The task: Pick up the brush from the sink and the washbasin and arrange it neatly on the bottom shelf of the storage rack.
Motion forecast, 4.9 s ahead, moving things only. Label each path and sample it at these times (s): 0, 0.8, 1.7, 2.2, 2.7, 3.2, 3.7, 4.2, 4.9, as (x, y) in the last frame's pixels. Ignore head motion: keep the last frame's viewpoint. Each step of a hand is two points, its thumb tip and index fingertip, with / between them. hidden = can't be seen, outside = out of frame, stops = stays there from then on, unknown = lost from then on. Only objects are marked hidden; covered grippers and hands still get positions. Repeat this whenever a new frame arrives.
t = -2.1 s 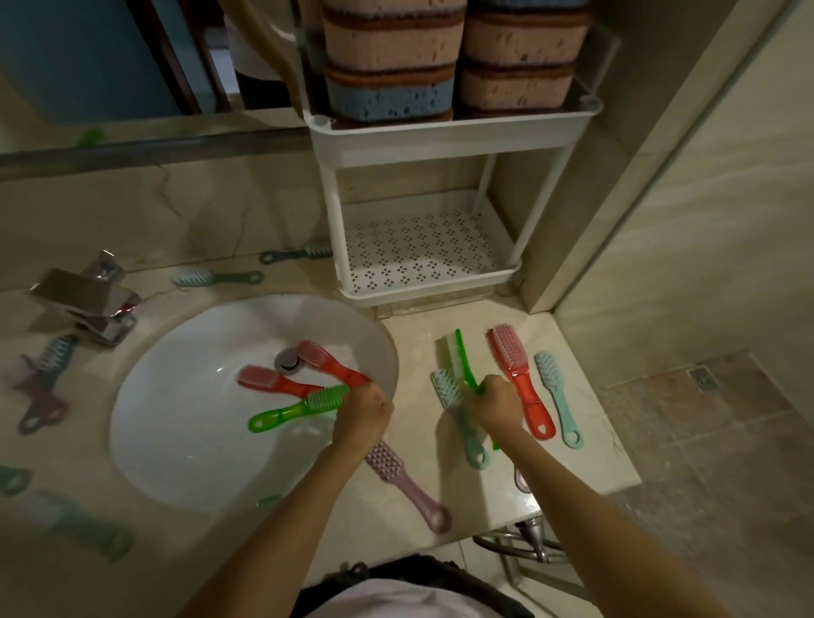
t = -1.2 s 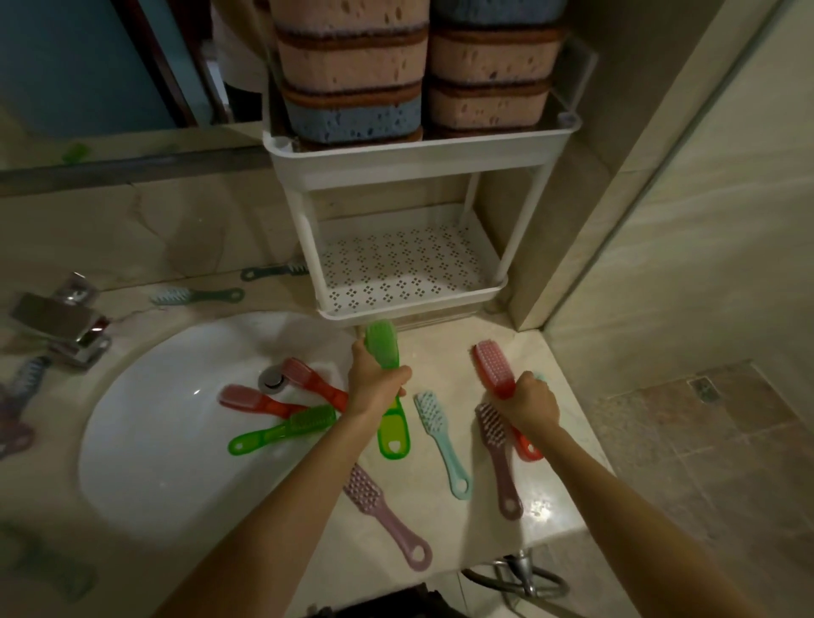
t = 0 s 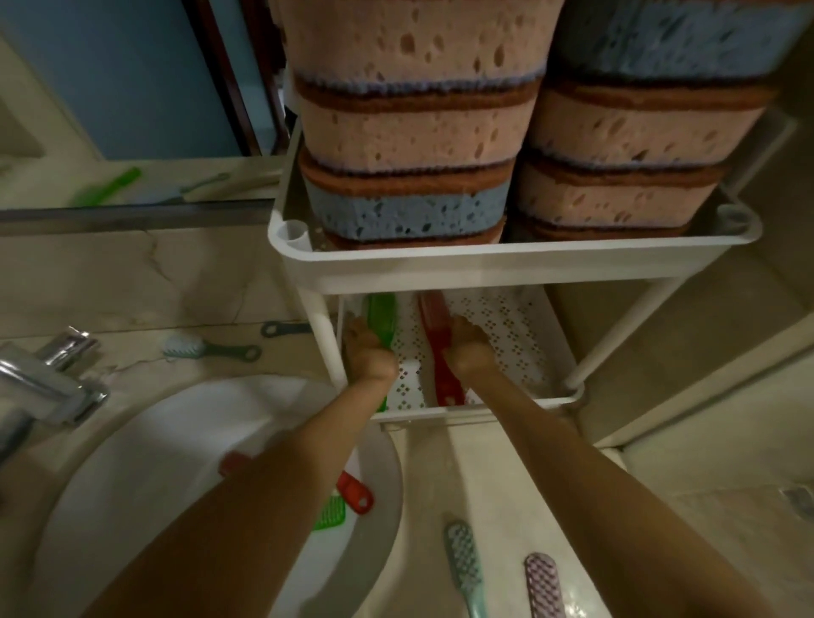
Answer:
bright green scrub brush: (380, 334) (371, 343) stops
red scrub brush: (441, 347) (399, 351) (399, 344) stops
bright green scrub brush: (328, 512) (328, 512) (277, 512) (279, 527) (222, 484) (263, 502) (439, 366) (437, 346) (431, 344)
red scrub brush: (346, 487) (346, 487) (346, 487) (326, 466) (318, 477) (407, 479) (513, 393) (485, 345) (463, 344)
left hand: (381, 351)/(350, 313) (372, 405)/(386, 404) (261, 538)/(274, 495) (260, 536)/(266, 511) (195, 514)/(193, 505) (236, 532)/(252, 519) (434, 375)/(433, 357) (424, 339)/(404, 291) (418, 348)/(417, 327)
right hand: (450, 336)/(452, 328) (422, 375)/(415, 364) (320, 510)/(314, 481) (326, 471)/(340, 454) (337, 466)/(345, 455) (437, 485)/(447, 485) (525, 407)/(514, 426) (494, 340)/(501, 344) (470, 351)/(468, 351)

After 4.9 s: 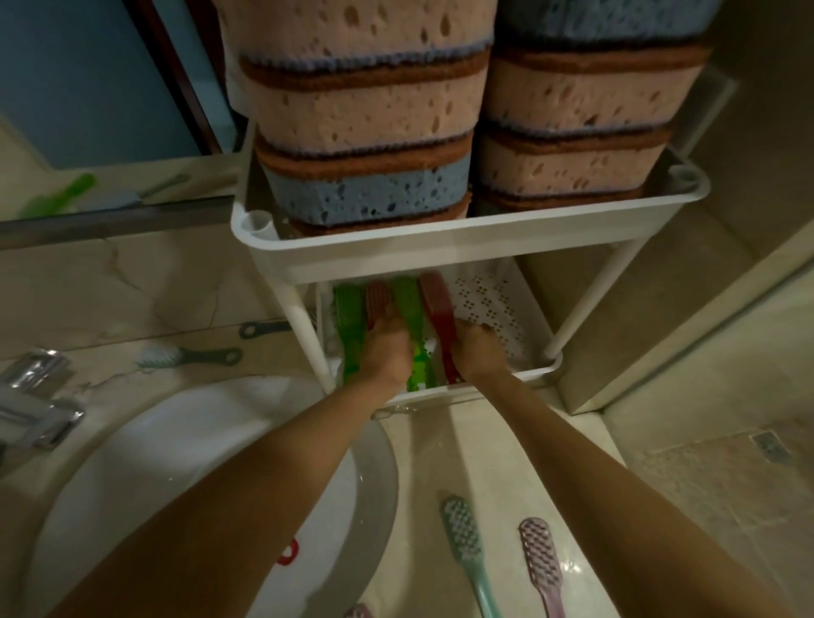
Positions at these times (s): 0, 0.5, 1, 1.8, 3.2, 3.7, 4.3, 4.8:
bright green scrub brush: outside outside outside outside (135, 517) (351, 471) (475, 320) (472, 315)
red scrub brush: (282, 545) (282, 545) (282, 545) (282, 545) (273, 465) (464, 431) (510, 316) (506, 301)
left hand: (399, 333)/(396, 313) (278, 433)/(284, 430) outside outside (134, 527)/(127, 539) (362, 486)/(351, 484) (474, 312)/(470, 315) (474, 317)/(482, 337)
right hand: (450, 332)/(449, 332) (345, 435)/(338, 409) outside outside (271, 494)/(285, 484) (450, 470)/(465, 461) (511, 338)/(523, 328) (489, 329)/(508, 297)

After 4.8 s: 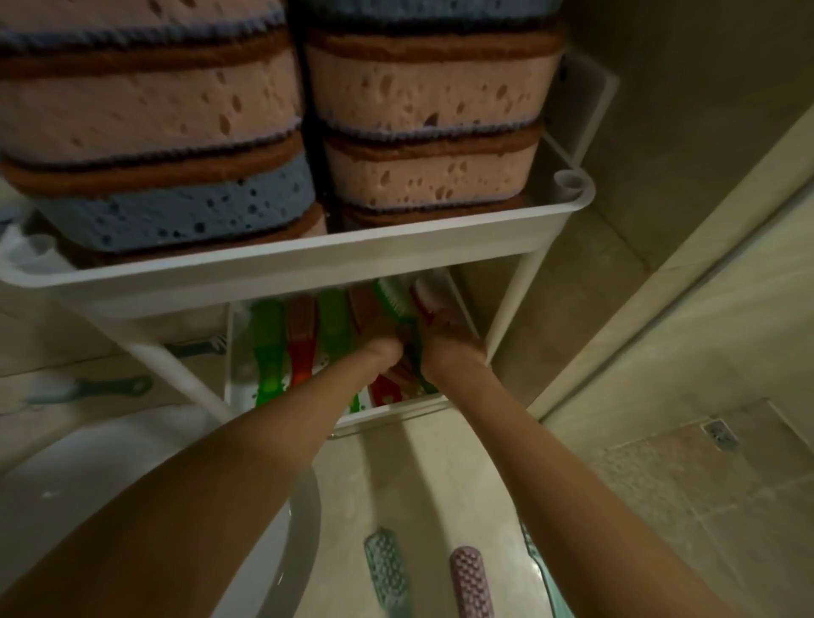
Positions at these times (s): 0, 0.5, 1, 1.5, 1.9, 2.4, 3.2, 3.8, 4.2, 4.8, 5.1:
pink long-handled brush: outside outside outside outside outside outside outside outside (329, 560) (325, 384) (324, 396)
mint long-handled brush: (390, 584) (390, 584) (390, 584) (390, 584) (390, 584) (390, 584) (401, 598) outside (401, 512) (407, 359) (396, 355)
left hand: (404, 331)/(413, 352) (388, 326)/(395, 354) (383, 330)/(393, 341) (379, 347)/(359, 359) (373, 339)/(373, 373) (376, 326)/(378, 368) outside outside (298, 522)/(286, 494) (296, 369)/(286, 355) (310, 378)/(311, 394)
right hand: (417, 344)/(439, 309) (428, 344)/(441, 312) (430, 352)/(424, 320) (434, 352)/(437, 346) (403, 379)/(424, 371) (433, 343)/(435, 340) outside outside (397, 543)/(420, 518) (400, 385)/(426, 355) (399, 371)/(418, 343)

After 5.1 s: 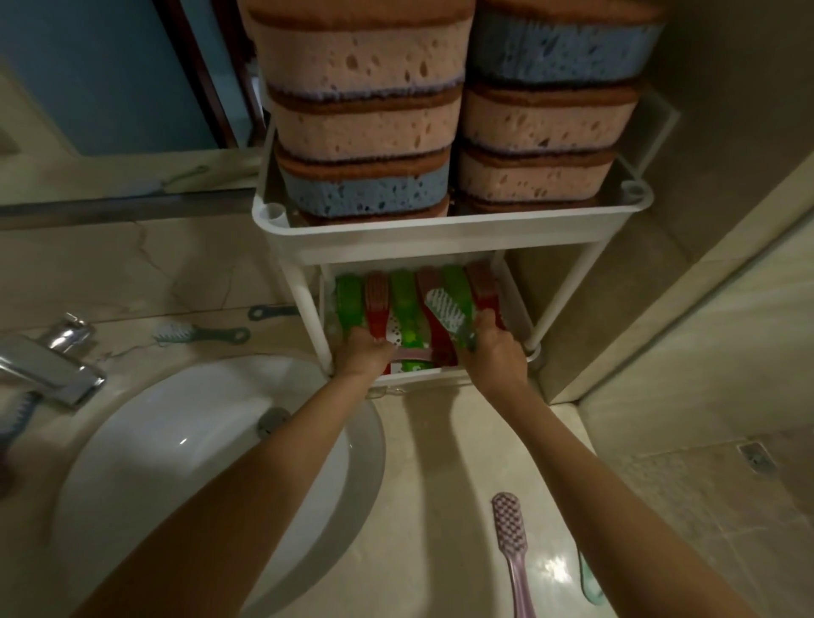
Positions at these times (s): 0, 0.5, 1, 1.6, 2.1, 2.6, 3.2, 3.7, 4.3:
pink long-handled brush: (401, 353) (406, 364) (392, 367) stops
mint long-handled brush: (460, 326) (453, 339) (415, 331) (383, 347) (391, 350) stops
pink long-handled brush: (515, 558) (515, 558) (515, 558) (515, 558) (515, 558) (506, 537) (426, 500) (414, 487) (415, 329)
mint long-handled brush: (588, 573) (588, 573) (588, 573) (588, 573) (588, 573) (588, 573) (576, 535) (540, 522) (487, 340)
left hand: (388, 338)/(388, 352) (377, 353)/(385, 349) (374, 353)/(378, 341) (358, 367)/(365, 327) (404, 439)/(410, 406) (438, 525)/(444, 505) (416, 454)/(412, 449) (408, 433)/(404, 424) (377, 297)/(387, 290)
right hand: (463, 339)/(480, 318) (468, 346)/(457, 326) (427, 335)/(423, 321) (388, 339)/(371, 342) (478, 449)/(484, 418) (501, 554)/(514, 557) (541, 510)/(561, 483) (538, 512)/(555, 504) (487, 349)/(494, 341)

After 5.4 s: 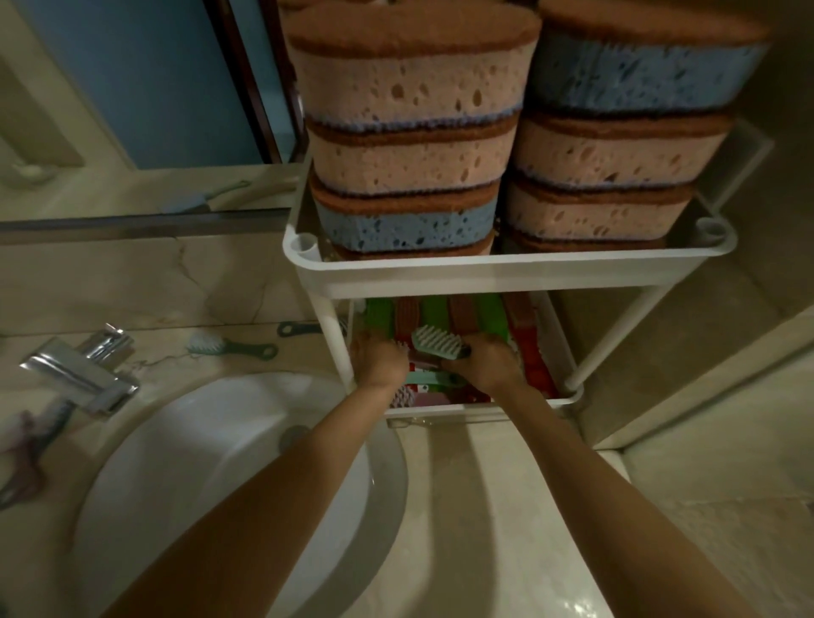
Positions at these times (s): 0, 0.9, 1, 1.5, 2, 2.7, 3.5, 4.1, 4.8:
mint long-handled brush: (460, 349) (470, 352) (480, 362) (469, 394) stops
mint long-handled brush: outside outside outside outside outside outside (24, 555) (229, 479) (474, 360)
short green brush: outside outside outside outside outside outside outside (88, 484) (388, 387)
left hand: (386, 340)/(382, 340) (400, 363)/(396, 363) (396, 359)/(393, 361) (400, 391)/(419, 378) (320, 447)/(345, 420) outside outside (70, 515)/(62, 512) (382, 398)/(388, 416)
right hand: (444, 356)/(456, 345) (472, 357)/(467, 336) (489, 366)/(480, 345) (470, 388)/(455, 369) (385, 427)/(380, 409) outside (23, 560)/(40, 542) (218, 507)/(243, 480) (492, 368)/(479, 350)

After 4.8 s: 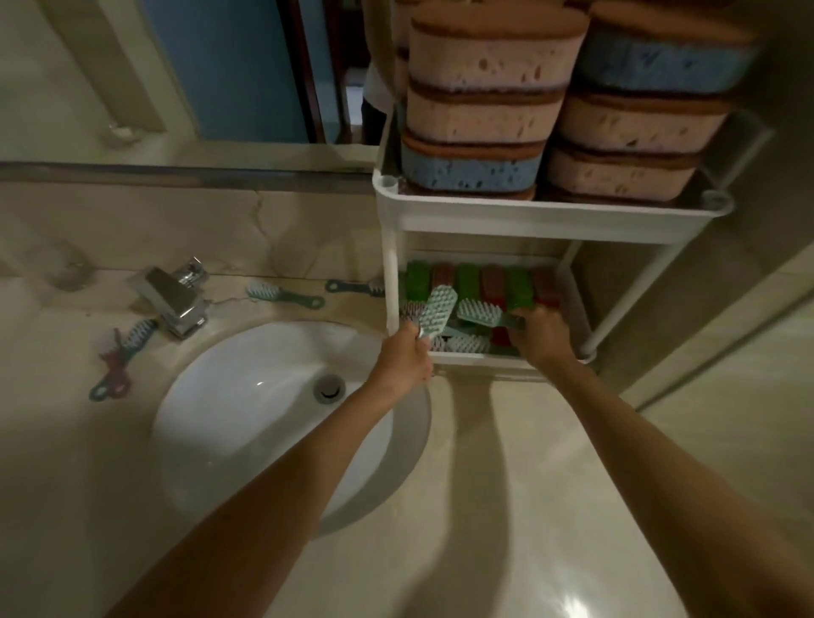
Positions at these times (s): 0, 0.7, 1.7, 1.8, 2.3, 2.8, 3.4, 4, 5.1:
mint long-handled brush: (501, 319) (484, 328) stops
short green brush: (427, 326) (431, 323) (495, 274) (489, 289) (475, 313) (483, 316) stops
short pink brush: (116, 366) (116, 366) (116, 366) (116, 366) (116, 366) (116, 366) (116, 366) (120, 361) (352, 366)
short blue brush: (125, 356) (125, 356) (125, 356) (125, 356) (125, 356) (125, 356) (125, 356) (133, 355) (411, 379)
left hand: (422, 334)/(427, 346) (424, 327)/(439, 326) (423, 311)/(435, 307) (424, 312)/(431, 303) (433, 323)/(431, 311) (417, 329)/(424, 329) (185, 367)/(196, 377) (128, 371)/(116, 372) (350, 388)/(363, 394)
right hand: (517, 325)/(506, 311) (490, 326)/(471, 319) (483, 281)/(487, 257) (480, 300)/(476, 274) (471, 309)/(458, 298) (466, 325)/(456, 320) (274, 369)/(271, 365) (182, 375)/(185, 381) (413, 379)/(406, 374)

